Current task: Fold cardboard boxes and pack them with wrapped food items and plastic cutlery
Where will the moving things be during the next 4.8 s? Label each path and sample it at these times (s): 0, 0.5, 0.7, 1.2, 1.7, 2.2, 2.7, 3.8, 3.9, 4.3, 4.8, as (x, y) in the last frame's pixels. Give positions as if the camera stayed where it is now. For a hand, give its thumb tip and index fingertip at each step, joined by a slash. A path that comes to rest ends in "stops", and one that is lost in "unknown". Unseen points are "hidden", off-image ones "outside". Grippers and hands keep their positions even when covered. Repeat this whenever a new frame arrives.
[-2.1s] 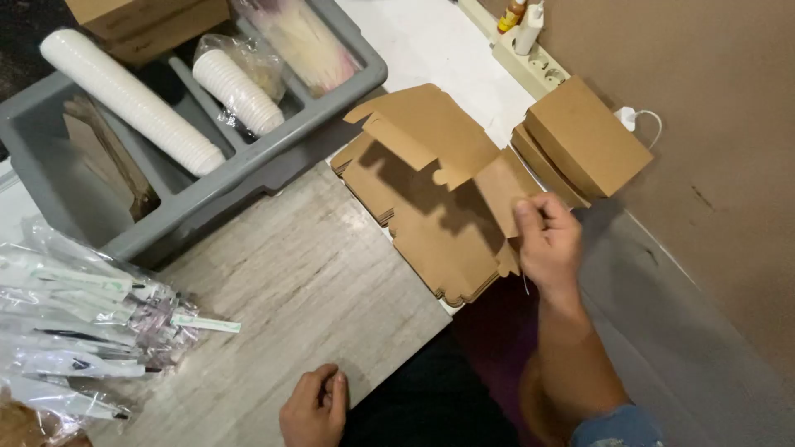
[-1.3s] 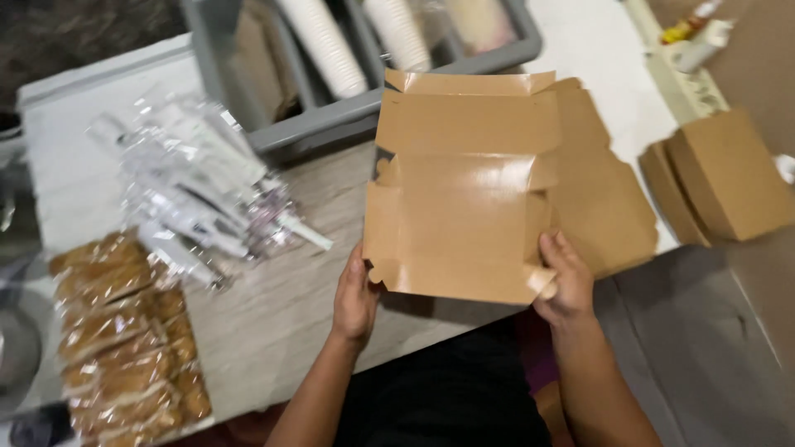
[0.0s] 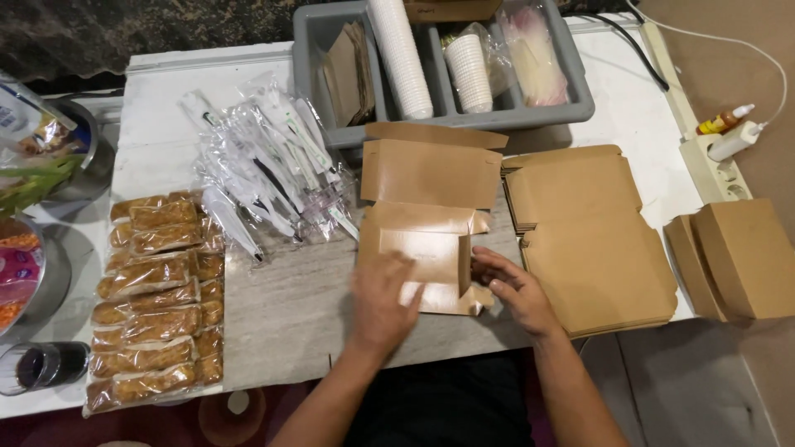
brown foldable cardboard box: (429, 217) (420, 223) (415, 223) (410, 217) (417, 213) (429, 216) (424, 215) (424, 215) (423, 215) (415, 213) (413, 209)
left hand: (424, 283)/(416, 261) (441, 268)/(440, 256) (441, 268)/(437, 246) (450, 275)/(447, 249) (448, 282)/(443, 261) (452, 289)/(448, 271) (456, 293)/(454, 282) (452, 292)/(452, 282) (456, 296)/(454, 284) (454, 295)/(452, 289) (447, 290)/(444, 280)
right hand: (487, 283)/(477, 256) (491, 318)/(475, 275) (475, 311)/(469, 288) (462, 286)/(463, 292) (456, 287)/(472, 278) (463, 292)/(473, 290) (462, 294)/(466, 289) (462, 297)/(467, 291) (461, 297)/(466, 288) (464, 296)/(470, 278) (471, 293)/(479, 285)

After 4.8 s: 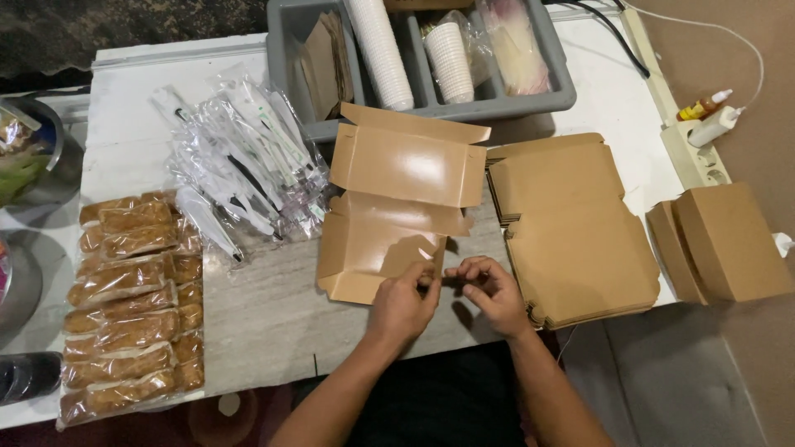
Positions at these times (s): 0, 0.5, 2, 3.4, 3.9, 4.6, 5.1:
brown foldable cardboard box: (399, 204) (414, 229) (413, 232) (404, 232) (403, 234) (394, 236) (405, 234)
left hand: (435, 285)/(432, 276) (442, 312)/(447, 287) (441, 291)/(444, 282) (439, 289)/(437, 281) (439, 290)/(439, 274) (434, 290)/(435, 272) (434, 297)/(439, 280)
right hand: (460, 288)/(468, 279) (462, 272)/(474, 260) (466, 275)/(471, 267) (457, 278)/(449, 271) (454, 284)/(447, 274) (452, 287)/(451, 272) (451, 282)/(459, 268)

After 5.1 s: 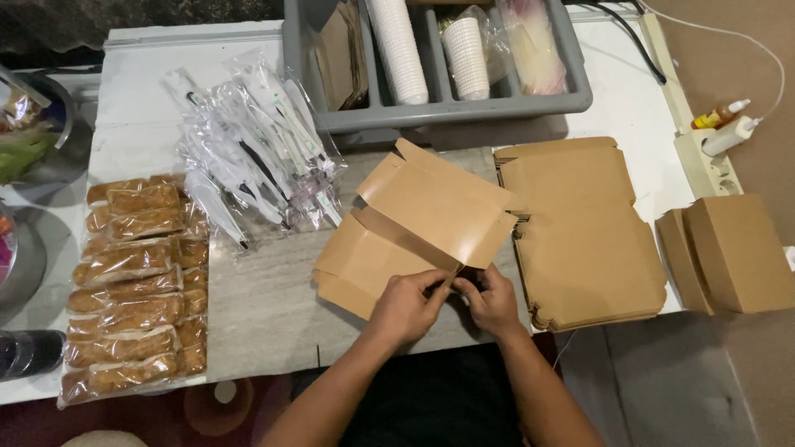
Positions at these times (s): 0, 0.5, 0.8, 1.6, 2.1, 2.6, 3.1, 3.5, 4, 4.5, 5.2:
brown foldable cardboard box: (414, 231) (421, 227) (426, 224) (436, 219) (437, 219) (432, 217) (435, 222) (427, 220) (429, 220) (432, 220) (442, 206)
left hand: (441, 295)/(447, 278) (444, 291)/(449, 272) (436, 326)/(451, 271) (437, 300)/(454, 272) (440, 302)/(456, 274) (445, 308)/(454, 281) (439, 317)/(436, 322) (439, 313)/(440, 315) (442, 308)/(432, 317) (420, 329)/(420, 283) (401, 288)/(393, 266)
right hand: (457, 281)/(465, 268) (459, 279)/(465, 272) (461, 273)/(467, 263) (461, 282)/(472, 259) (458, 287)/(470, 259) (462, 279)/(471, 256) (475, 268)/(483, 246) (471, 272)/(476, 252) (468, 269)/(473, 259) (478, 259)/(480, 245) (419, 301)/(429, 267)

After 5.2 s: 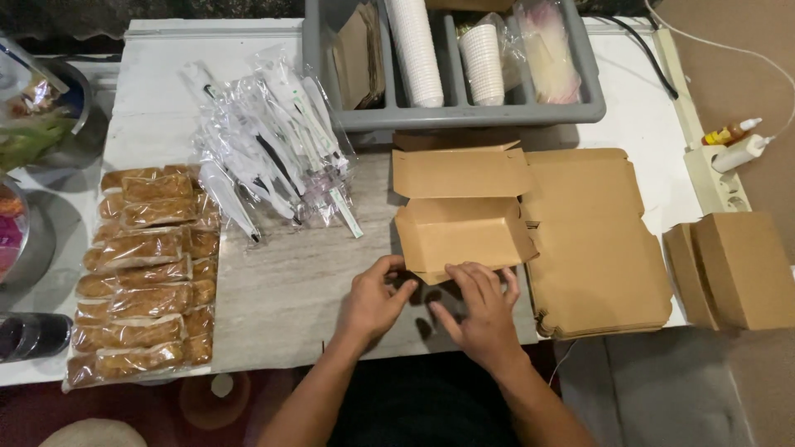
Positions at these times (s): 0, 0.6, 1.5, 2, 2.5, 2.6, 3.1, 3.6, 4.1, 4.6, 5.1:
brown foldable cardboard box: (460, 209) (462, 214) (413, 242) (414, 244) (410, 243) (409, 242) (408, 241) (404, 240) (399, 239) stops
left hand: (413, 287)/(406, 265) (426, 285)/(434, 277) (462, 306)/(464, 301) (463, 306)/(460, 302) (456, 302)/(460, 300) (453, 302)/(460, 297) (454, 300)/(461, 294) (455, 303)/(461, 298) (454, 296)/(460, 292) (456, 292)/(458, 289) (441, 290)/(459, 283)
right hand: (432, 302)/(444, 268) (446, 296)/(449, 296) (467, 302)/(478, 301) (465, 299)/(476, 300) (462, 298)/(471, 299) (461, 298)/(471, 299) (457, 305)/(490, 272) (461, 299)/(476, 301) (462, 297)/(474, 290) (461, 296)/(471, 294) (462, 294)/(476, 278)

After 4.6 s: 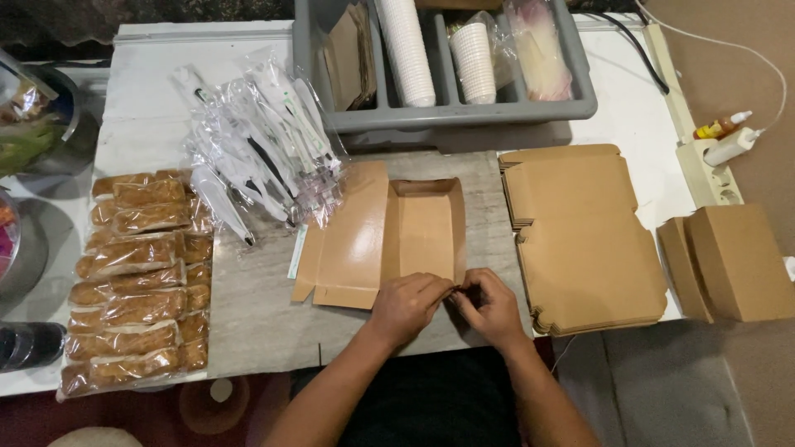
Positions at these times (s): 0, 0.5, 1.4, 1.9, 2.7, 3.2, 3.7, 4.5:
brown foldable cardboard box: (390, 236) (392, 231) (409, 225) (408, 224) (410, 227) (408, 231) (400, 232) (409, 234)
left hand: (448, 288)/(451, 286) (434, 287)/(452, 280) (436, 282)/(448, 260) (442, 271)/(440, 268) (442, 276)/(439, 273) (446, 286)/(440, 280) (448, 286)/(444, 285) (441, 286)/(448, 287)
right hand: (455, 293)/(464, 290) (456, 290)/(469, 274) (457, 286)/(464, 276) (450, 293)/(462, 273) (456, 279)/(465, 280) (453, 278)/(464, 277) (451, 283)/(461, 274) (462, 283)/(472, 262)

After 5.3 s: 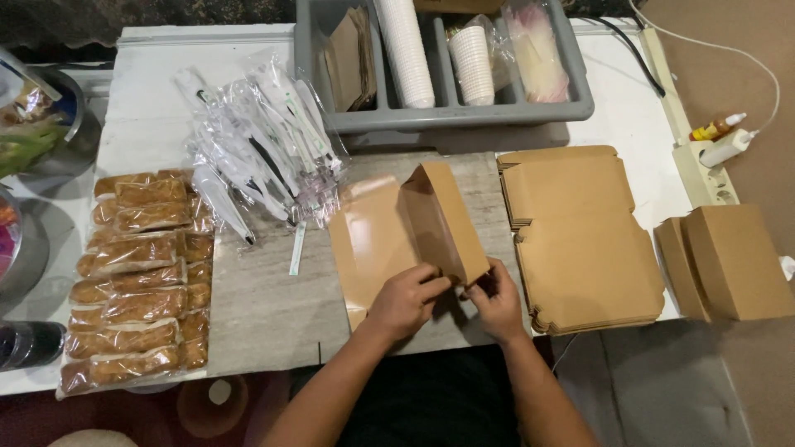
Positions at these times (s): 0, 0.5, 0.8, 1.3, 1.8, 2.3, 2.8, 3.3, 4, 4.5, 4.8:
brown foldable cardboard box: (412, 237) (455, 230) (470, 221) (458, 239) (441, 271) (448, 283) (459, 264) (407, 242) (391, 226) (385, 240) (385, 238)
left hand: (436, 290)/(451, 285) (444, 303)/(465, 297) (433, 283)/(429, 263) (386, 255)/(355, 231) (365, 251)/(358, 223) (390, 262)/(383, 238) (409, 265)/(388, 240) (456, 311)/(439, 294) (425, 276)/(423, 279) (438, 277)/(435, 281) (438, 276)/(440, 278)
right hand: (468, 284)/(473, 266) (507, 283)/(504, 248) (505, 297)/(502, 263) (472, 344)/(477, 294) (500, 282)/(509, 257) (506, 272)/(507, 262) (534, 264)/(547, 250) (448, 309)/(455, 286) (446, 297)/(456, 296) (452, 286)/(458, 282) (448, 286)/(455, 280)

